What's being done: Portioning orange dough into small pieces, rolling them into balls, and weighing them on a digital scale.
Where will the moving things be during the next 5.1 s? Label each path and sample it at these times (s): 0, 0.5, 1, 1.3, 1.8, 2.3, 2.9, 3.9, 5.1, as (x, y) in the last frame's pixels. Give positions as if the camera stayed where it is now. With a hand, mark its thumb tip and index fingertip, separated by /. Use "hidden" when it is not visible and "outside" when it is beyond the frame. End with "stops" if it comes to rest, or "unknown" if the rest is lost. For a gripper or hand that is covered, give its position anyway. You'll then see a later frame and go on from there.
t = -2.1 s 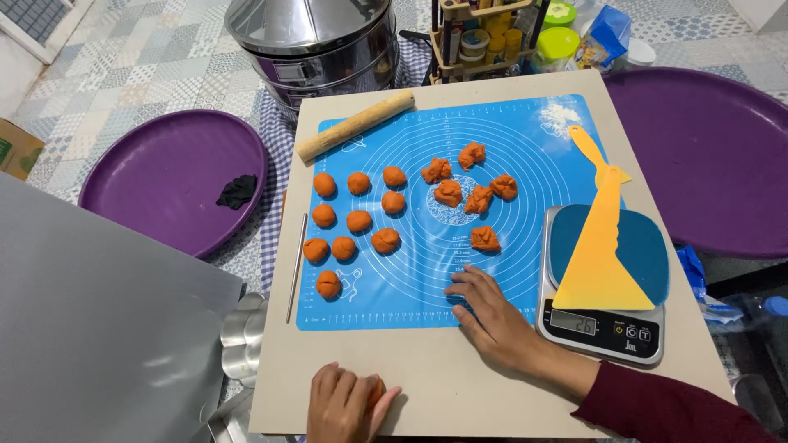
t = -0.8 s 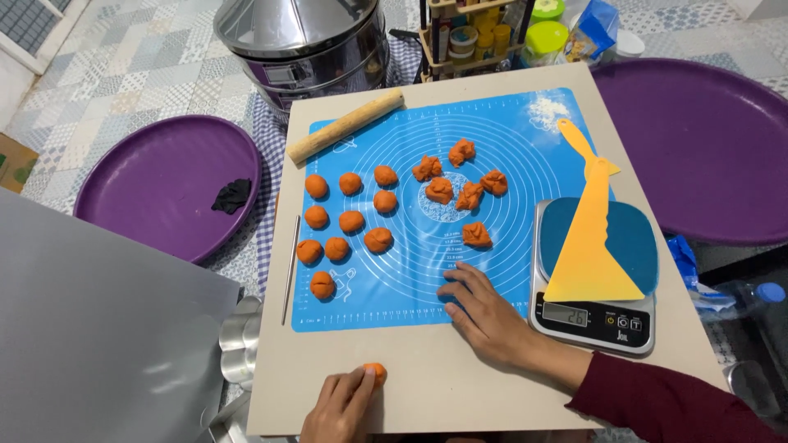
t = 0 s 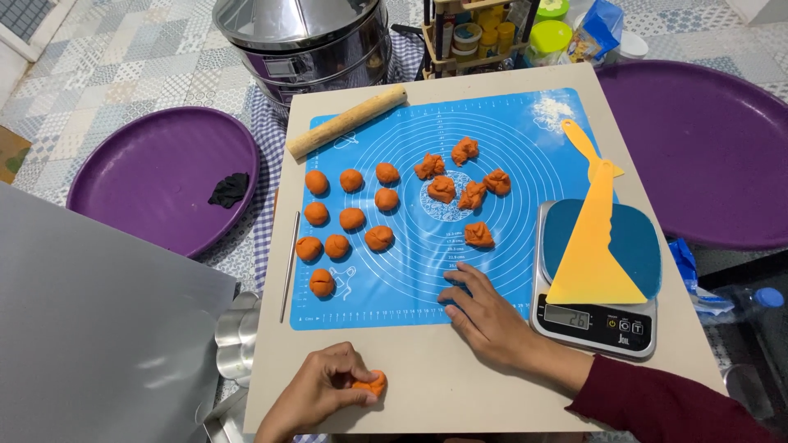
left hand: (378, 398)/(372, 384) (397, 359)/(383, 311) (414, 399)/(391, 352) (405, 336)/(374, 289) (398, 384)/(374, 340) (425, 342)/(403, 291) (419, 373)/(405, 323) (418, 338)/(400, 290) (416, 376)/(390, 326)

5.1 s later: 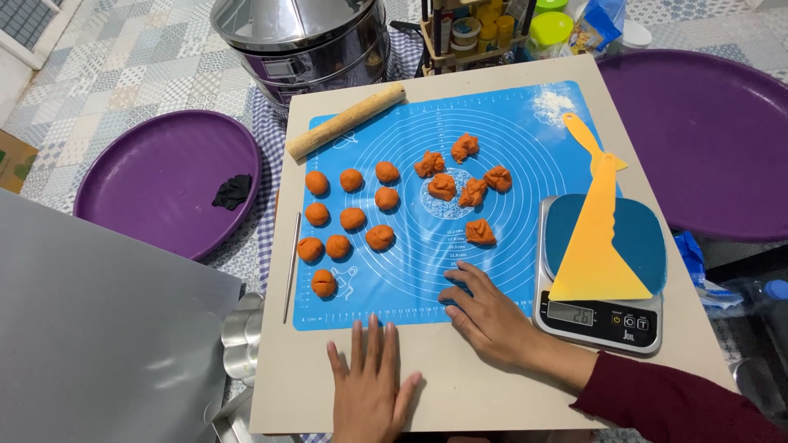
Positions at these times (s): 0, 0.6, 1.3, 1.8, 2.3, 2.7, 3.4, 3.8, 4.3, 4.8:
orange dough piece: hidden (379, 415) (385, 391) (391, 385) hidden hidden hidden hidden hidden hidden
left hand: (418, 374)/(390, 325) (371, 432)/(369, 407) (378, 394)/(373, 368) (402, 406)/(391, 377) (444, 353)/(415, 302) (401, 389)/(409, 352) (407, 403)/(406, 374) (403, 362)/(395, 322) (392, 389)/(369, 348) (412, 383)/(383, 337)

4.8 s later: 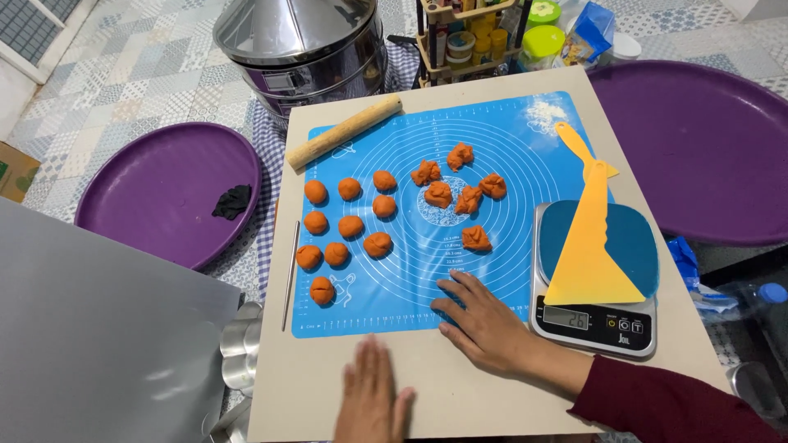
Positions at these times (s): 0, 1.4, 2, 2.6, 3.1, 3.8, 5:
left hand: (412, 390)/(382, 344) (396, 351)/(367, 312) (421, 346)/(398, 304) (393, 385)/(379, 360) (383, 380)/(378, 354) (381, 381)/(368, 363) (378, 405)/(386, 364)

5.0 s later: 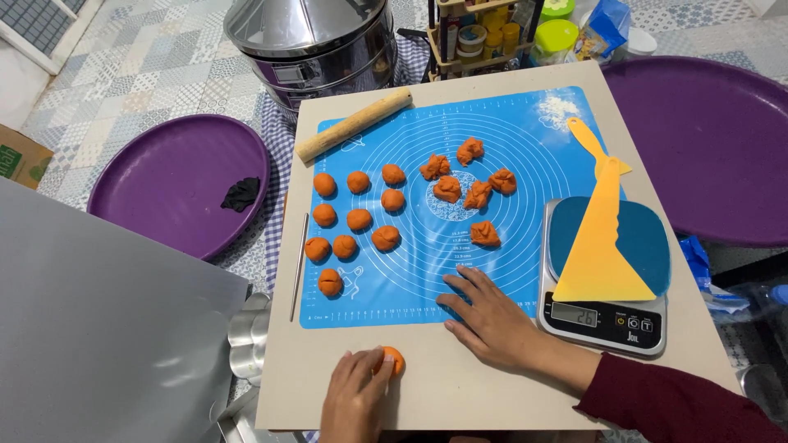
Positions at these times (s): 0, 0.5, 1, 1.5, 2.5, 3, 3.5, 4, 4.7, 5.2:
left hand: (381, 396)/(390, 355) (400, 370)/(376, 347) (399, 375)/(372, 354) (400, 366)/(376, 386) (416, 382)/(406, 346) (440, 337)/(432, 291) (387, 406)/(389, 377) (405, 313)/(379, 272) (403, 340)/(381, 297) (402, 404)/(383, 359)

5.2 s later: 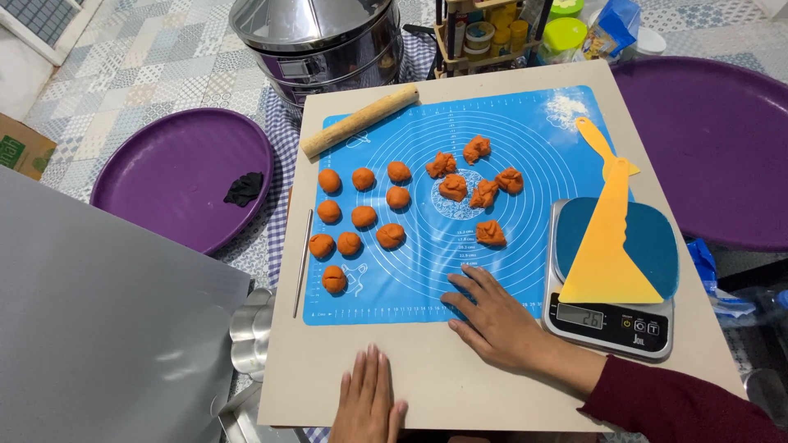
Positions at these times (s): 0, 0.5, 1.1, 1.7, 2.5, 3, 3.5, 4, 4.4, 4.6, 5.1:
left hand: (404, 401)/(385, 356) (415, 333)/(394, 285) (394, 405)/(386, 361) (377, 390)/(364, 391) (406, 369)/(380, 404) (420, 362)/(396, 383) (420, 377)/(406, 328) (430, 331)/(413, 282) (415, 360)/(397, 323) (412, 385)/(394, 350) (430, 355)/(421, 306)

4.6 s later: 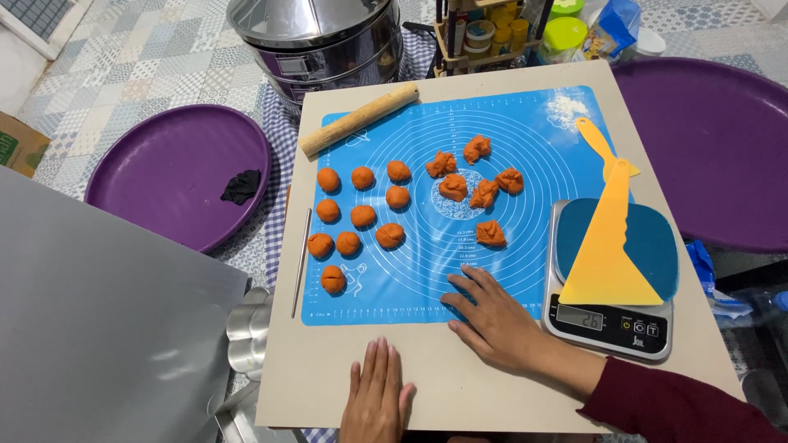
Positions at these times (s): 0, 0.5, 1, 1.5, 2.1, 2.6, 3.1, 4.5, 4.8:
left hand: (412, 385)/(394, 350) (431, 355)/(421, 306) (419, 356)/(401, 319) (414, 391)/(403, 348) (420, 383)/(402, 340) (435, 345)/(425, 296) (426, 411)/(398, 357) (401, 392)/(395, 377) (366, 373)/(367, 361)

